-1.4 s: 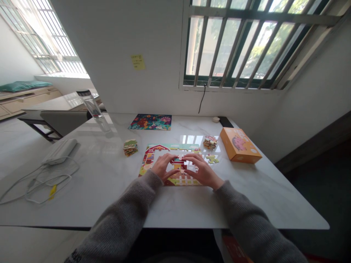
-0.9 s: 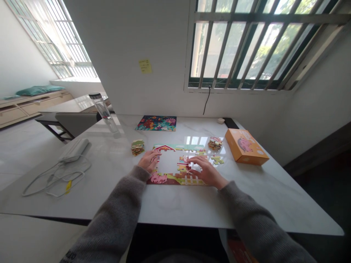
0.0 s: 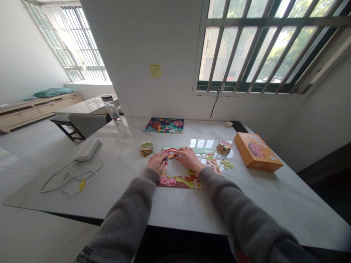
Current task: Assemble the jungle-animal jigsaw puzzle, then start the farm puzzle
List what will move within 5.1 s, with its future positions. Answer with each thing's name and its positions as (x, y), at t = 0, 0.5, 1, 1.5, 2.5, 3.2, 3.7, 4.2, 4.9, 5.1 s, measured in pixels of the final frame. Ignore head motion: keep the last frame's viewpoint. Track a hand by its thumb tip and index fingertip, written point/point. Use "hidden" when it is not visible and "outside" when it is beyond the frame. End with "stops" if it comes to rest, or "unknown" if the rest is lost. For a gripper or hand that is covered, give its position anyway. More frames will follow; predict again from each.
stack of colorful puzzle pieces: (224, 148) (224, 148) (224, 148) (224, 148) (222, 147) (204, 169) (189, 208) (192, 204) stops
green puzzle piece: (228, 165) (228, 165) (228, 165) (228, 165) (228, 165) (228, 165) (228, 165) (230, 167) (233, 170) (227, 165)
left hand: (164, 161)/(169, 155) (168, 164)/(172, 157) (168, 164)/(172, 157) (168, 166)/(171, 160) (168, 166)/(170, 161) (168, 166)/(170, 161) (168, 166)/(171, 161) (172, 167)/(175, 163) (176, 167)/(180, 166) (182, 171)/(186, 169)
right hand: (176, 157)/(174, 154) (176, 158)/(173, 156) (178, 164)/(173, 158) (218, 155)/(213, 151) (219, 153)/(219, 144) (203, 178)/(196, 164) (188, 224)/(177, 203) (227, 165)/(220, 159) (229, 164)/(229, 164) (225, 159)/(224, 158)

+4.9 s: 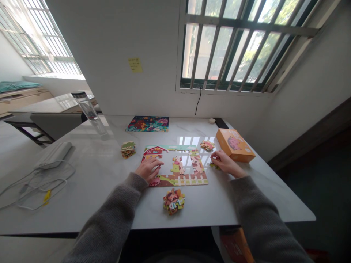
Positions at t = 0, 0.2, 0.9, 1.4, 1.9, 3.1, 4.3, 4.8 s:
green puzzle piece: (214, 164) (208, 160) (179, 172) (178, 169) (176, 167) (176, 166) (175, 157) (176, 155)
left hand: (159, 166)/(163, 165) (165, 169)/(169, 167) (176, 179)/(177, 166) (173, 169)/(173, 166) (175, 173)/(176, 160) (168, 172)/(172, 168) stops
right hand: (210, 159)/(211, 159) (206, 154)/(205, 153) (180, 163)/(184, 165) (182, 163)/(180, 161) (182, 165)/(179, 156) (182, 171)/(179, 159) (181, 158)/(177, 156) (181, 156)/(178, 154)

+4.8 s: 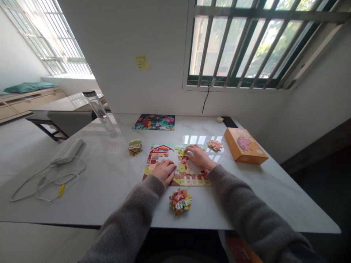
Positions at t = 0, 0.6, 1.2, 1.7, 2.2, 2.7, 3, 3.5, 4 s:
green puzzle piece: (182, 154) (191, 154) (191, 153) (194, 153) (193, 153) (192, 152) (190, 153) stops
left hand: (173, 172)/(177, 168) (173, 172)/(176, 168) (187, 162)/(190, 158) (192, 157)/(191, 154) (193, 159)/(196, 155) (190, 160)/(193, 155) (175, 152)/(176, 145) (166, 158)/(167, 150) (166, 157)/(168, 150)
right hand: (187, 155)/(184, 153) (196, 156)/(193, 155) (196, 156)/(193, 155) (198, 156)/(193, 151) (199, 155)/(193, 154) (196, 156)/(192, 153) (193, 158)/(190, 150) (190, 161)/(185, 157) (190, 205)/(184, 197)

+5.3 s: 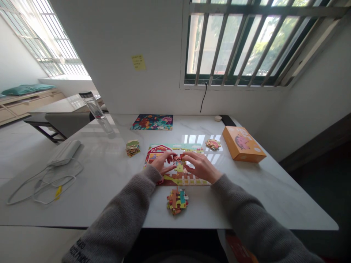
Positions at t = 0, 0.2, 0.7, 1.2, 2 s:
red and pink puzzle piece: (177, 158) (177, 158) (170, 161) (171, 160) (174, 160)
left hand: (175, 166)/(176, 154) (176, 166)/(177, 155) (165, 164)/(166, 155) (167, 164)/(167, 155) (170, 165)/(174, 157)

